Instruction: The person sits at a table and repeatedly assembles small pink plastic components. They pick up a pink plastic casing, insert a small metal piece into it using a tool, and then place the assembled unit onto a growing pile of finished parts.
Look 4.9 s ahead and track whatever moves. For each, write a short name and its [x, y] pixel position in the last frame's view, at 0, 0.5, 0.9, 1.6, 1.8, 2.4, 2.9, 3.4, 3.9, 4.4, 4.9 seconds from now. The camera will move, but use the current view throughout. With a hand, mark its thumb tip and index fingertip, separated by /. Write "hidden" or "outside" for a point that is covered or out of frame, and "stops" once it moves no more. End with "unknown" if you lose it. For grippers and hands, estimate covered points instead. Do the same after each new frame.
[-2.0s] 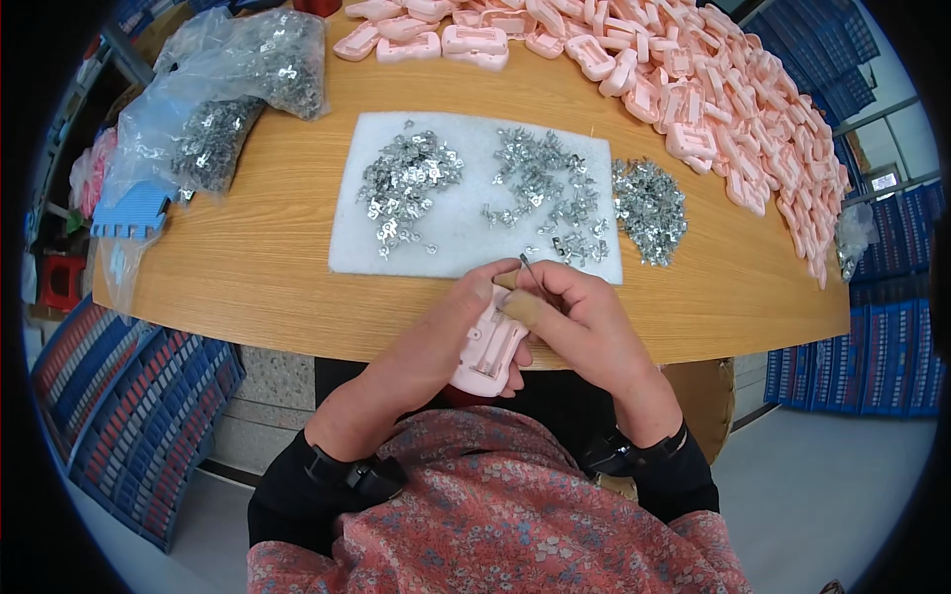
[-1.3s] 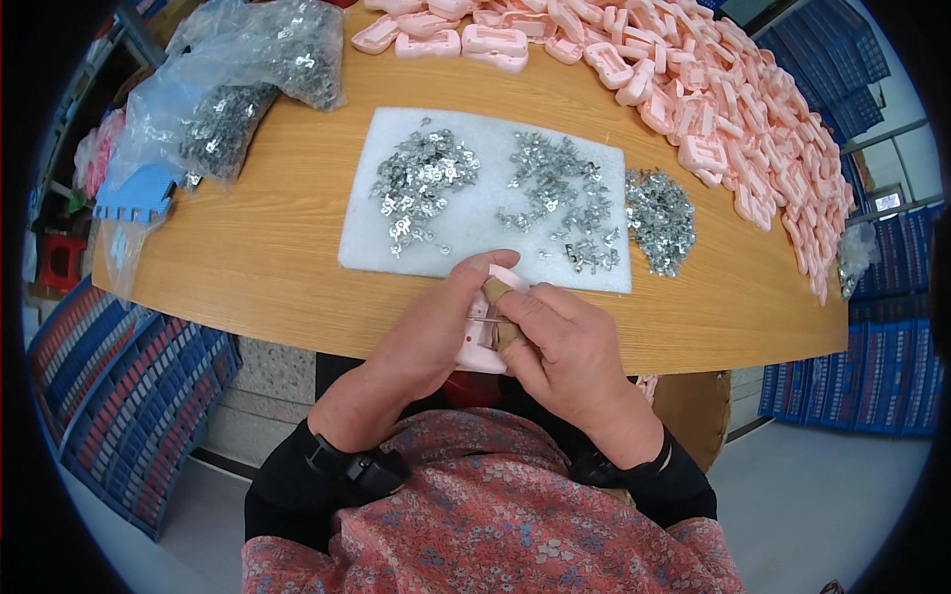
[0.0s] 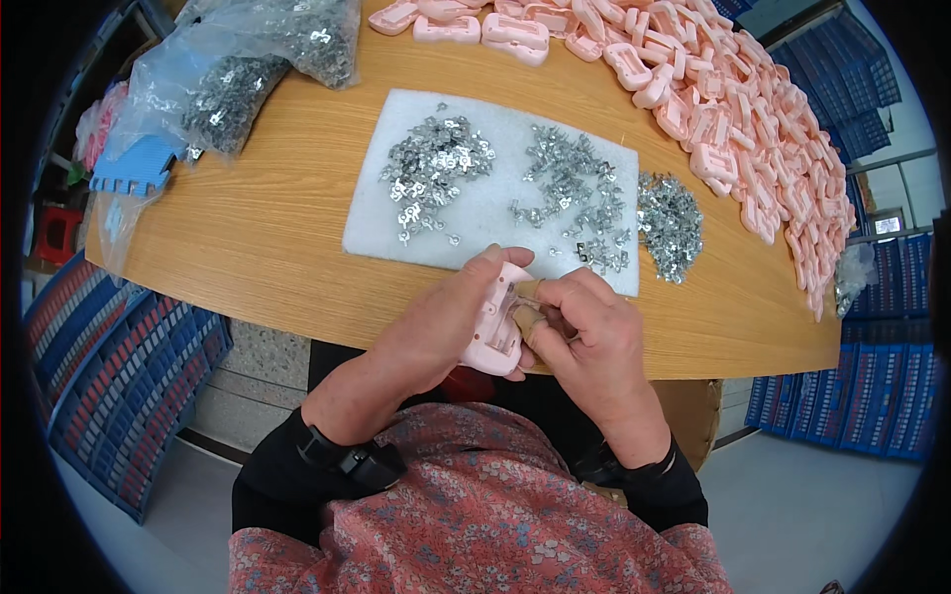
pink plastic casing: [496, 321] [498, 316] [498, 323] [508, 326] [460, 301] [462, 322] [634, 398] hidden hidden hidden hidden
pink plastic casing: [655, 85] [655, 85] [655, 85] [655, 85] [655, 85] [655, 85] [655, 85] [655, 85] [655, 85] [684, 130] [670, 102]
pink plastic casing: [516, 34] [516, 34] [516, 34] [516, 34] [516, 34] [516, 34] [516, 34] [516, 34] [508, 43] [499, 57] [499, 57]
pink plastic casing: [627, 65] [627, 65] [627, 65] [627, 65] [627, 65] [627, 65] [627, 65] [626, 61] [632, 93] [608, 80] [608, 80]
small thin screwdriver: [529, 304] [545, 304] [564, 297] [596, 285] [584, 296] [563, 287] hidden hidden hidden hidden hidden
left hand: [492, 252]/[531, 262] [487, 243]/[528, 254] [497, 254]/[532, 258] [501, 289]/[522, 270] [476, 265]/[513, 270] [469, 282]/[514, 302] [627, 356]/[629, 337] [646, 94]/[635, 67] [639, 111]/[636, 79] [688, 126]/[710, 126] [645, 99]/[664, 94]
right hand: [540, 320]/[534, 295] [540, 314]/[537, 277] [537, 300]/[531, 275] [558, 296]/[548, 283] [545, 303]/[545, 279] [529, 309]/[525, 281] [664, 395]/[656, 373] [684, 412]/[681, 408] [686, 407]/[683, 400] [685, 398]/[681, 393] [733, 413]/[728, 406]

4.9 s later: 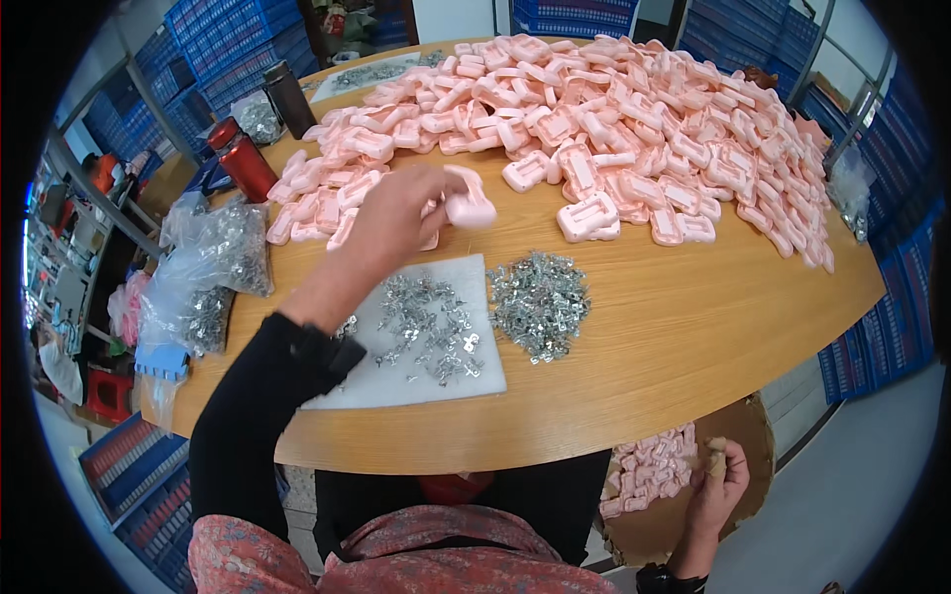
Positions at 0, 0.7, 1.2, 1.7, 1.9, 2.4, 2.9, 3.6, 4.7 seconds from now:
pink plastic casing: [468, 198] [505, 450] [405, 458] [372, 432] [372, 431] [385, 415] [368, 398] [399, 446] [424, 426]
small thin screwdriver: hidden [574, 421] [532, 402] [451, 362] [441, 366] [451, 415] [466, 392] [460, 441] [434, 409]
small metal contact: hidden hidden hidden hidden hidden [418, 419] [439, 413] [426, 454] [426, 403]
left hand: [445, 211]/[455, 197] [459, 438]/[460, 406] [409, 435]/[443, 419] [379, 422]/[411, 396] [379, 420]/[411, 396] [399, 411]/[419, 374] [340, 362]/[386, 343] [395, 421]/[438, 401] [422, 411]/[442, 387]
right hand: [715, 453]/[708, 446] [531, 437]/[526, 410] [507, 412]/[519, 400] [457, 378]/[452, 358] [441, 378]/[443, 363] [437, 424]/[430, 407] [442, 421]/[441, 416] [442, 459]/[437, 439] [442, 421]/[444, 412]

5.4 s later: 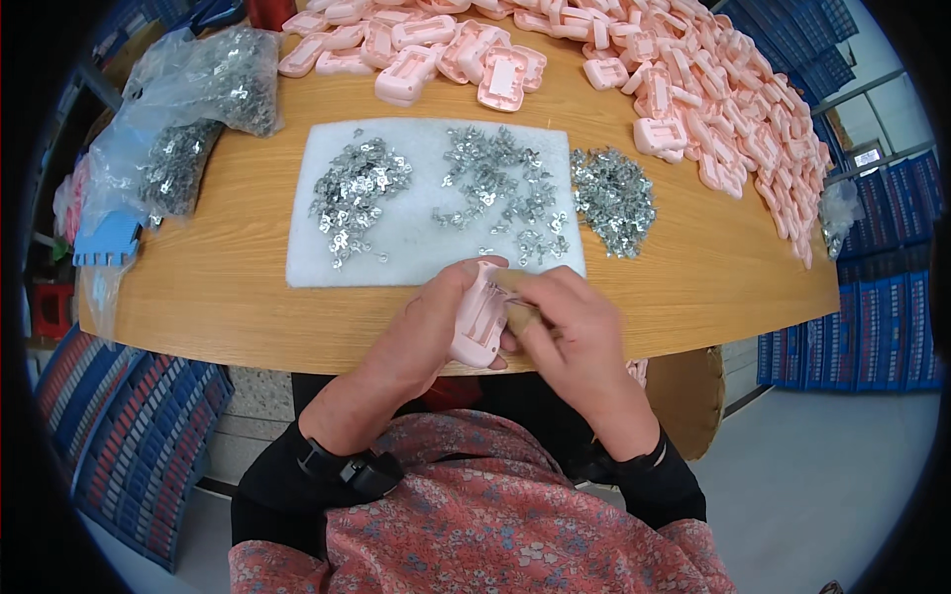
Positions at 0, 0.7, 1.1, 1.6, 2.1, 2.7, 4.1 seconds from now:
pink plastic casing: [481, 315] [487, 319] [499, 328] [437, 300] [443, 307] [464, 287] [410, 336]
small thin screwdriver: [514, 297] [538, 284] [549, 285] [510, 319] [534, 308] [523, 339] [469, 215]
left hand: [464, 270]/[503, 268] [484, 291]/[512, 273] [482, 311]/[510, 271] [443, 269]/[484, 269] [457, 279]/[495, 275] [453, 265]/[469, 243] [422, 323]/[456, 292]
right hand: [518, 317]/[510, 279] [518, 305]/[514, 283] [520, 320]/[518, 299] [502, 332]/[489, 292] [508, 320]/[504, 293] [487, 358]/[497, 308] [473, 237]/[475, 222]

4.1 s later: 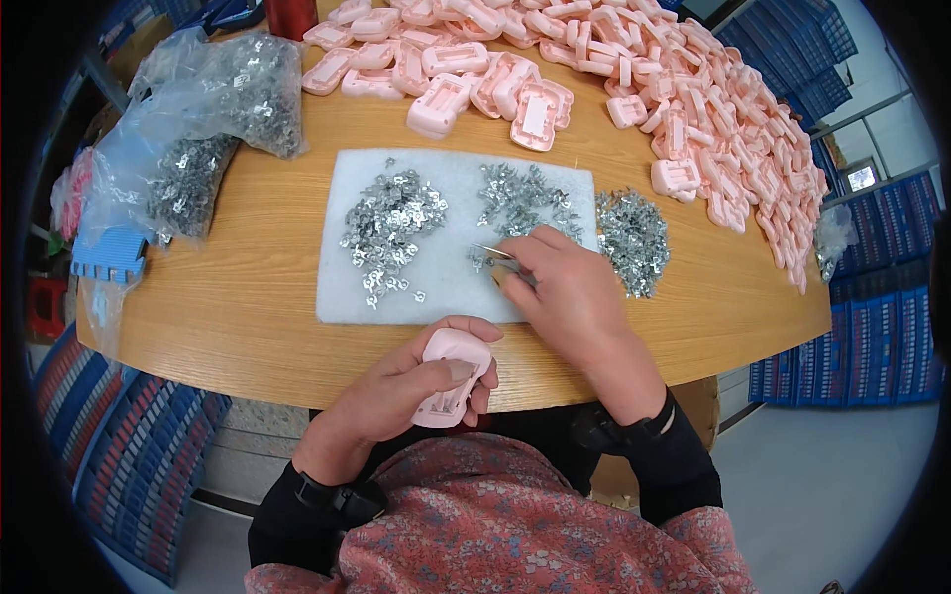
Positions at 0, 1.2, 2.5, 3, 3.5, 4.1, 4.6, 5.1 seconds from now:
pink plastic casing: [450, 377] [428, 340] [469, 372] [486, 375] [478, 374] [445, 367] [454, 379] [462, 402]
small thin screwdriver: [505, 257] [512, 313] [488, 336] [534, 305] [555, 304] [536, 320] [530, 323] [549, 302]
small metal contact: hidden [480, 318] [481, 347] hidden hidden hidden hidden hidden
left hand: [464, 366]/[493, 333] [453, 324]/[448, 279] [457, 311]/[506, 326] [468, 337]/[484, 310] [475, 343]/[489, 317] [444, 327]/[494, 331] [461, 345]/[505, 347] [455, 370]/[479, 332]
right hand: [509, 279]/[509, 264] [502, 326]/[500, 304] [502, 354]/[501, 329] [504, 334]/[497, 327] [523, 334]/[510, 324] [503, 352]/[511, 325] [503, 358]/[500, 337] [526, 312]/[526, 291]

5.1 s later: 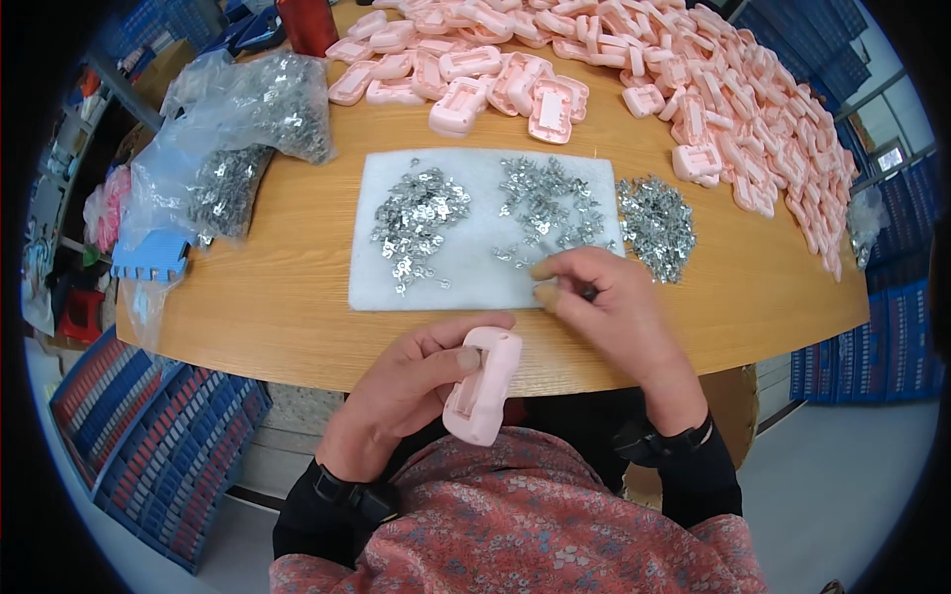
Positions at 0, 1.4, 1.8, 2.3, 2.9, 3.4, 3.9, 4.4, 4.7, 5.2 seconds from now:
pink plastic casing: [483, 385] [436, 331] [444, 331] [465, 346] [475, 348] [477, 347] [485, 350] [486, 354] [489, 357] [469, 355]
small thin screwdriver: [568, 285] [503, 307] [518, 290] [474, 305] [527, 312] [528, 321] [537, 310] [537, 293] [544, 296] [558, 305]
left hand: [475, 351]/[501, 317] [467, 330]/[461, 273] [428, 293]/[466, 270] [448, 298]/[492, 291] [453, 292]/[500, 285] [456, 297]/[501, 289] [464, 301]/[504, 297] [467, 301]/[511, 294] [482, 336]/[494, 296] [473, 331]/[496, 311]
right hand: [545, 295]/[545, 276] [495, 341]/[496, 330] [499, 319]/[501, 311] [501, 326]/[495, 299] [508, 331]/[505, 299] [516, 339]/[517, 314] [525, 334]/[526, 315] [523, 322]/[523, 309] [515, 325]/[513, 325] [525, 329]/[512, 316]

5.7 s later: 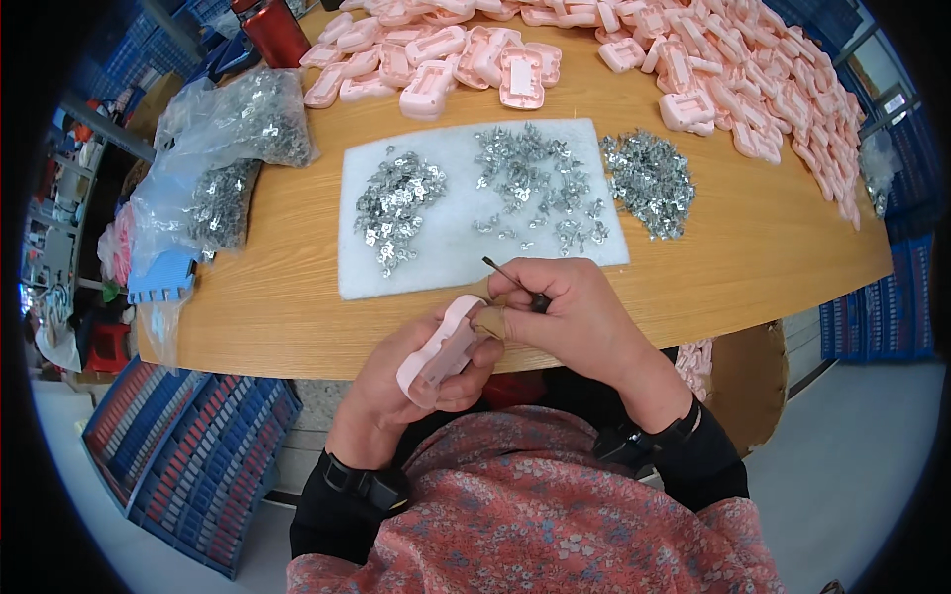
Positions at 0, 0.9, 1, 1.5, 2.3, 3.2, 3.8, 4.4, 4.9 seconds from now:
pink plastic casing: [443, 350] [585, 378] [673, 374] hidden hidden hidden hidden hidden hidden
pink plastic casing: [520, 77] [520, 77] [520, 77] [520, 77] [498, 123] [463, 224] [504, 240] [510, 239] [502, 215]
small thin screwdriver: [516, 284] [658, 317] hidden hidden hidden [600, 245] [572, 276] [598, 247] [572, 237]
left hand: [445, 304]/[493, 322] [611, 346]/[636, 360] [631, 348]/[637, 346] [510, 105]/[483, 92] [492, 94]/[547, 104] [475, 200]/[512, 174] [535, 243]/[545, 216] [538, 255]/[553, 213] [462, 160]/[528, 156]
right hand: [490, 323]/[482, 298] [642, 348]/[626, 336] [706, 362]/[695, 354] [732, 355]/[729, 349] [751, 323]/[741, 311] [592, 266]/[602, 250] [569, 283]/[576, 263] [579, 274]/[576, 261] [546, 269]/[539, 270]

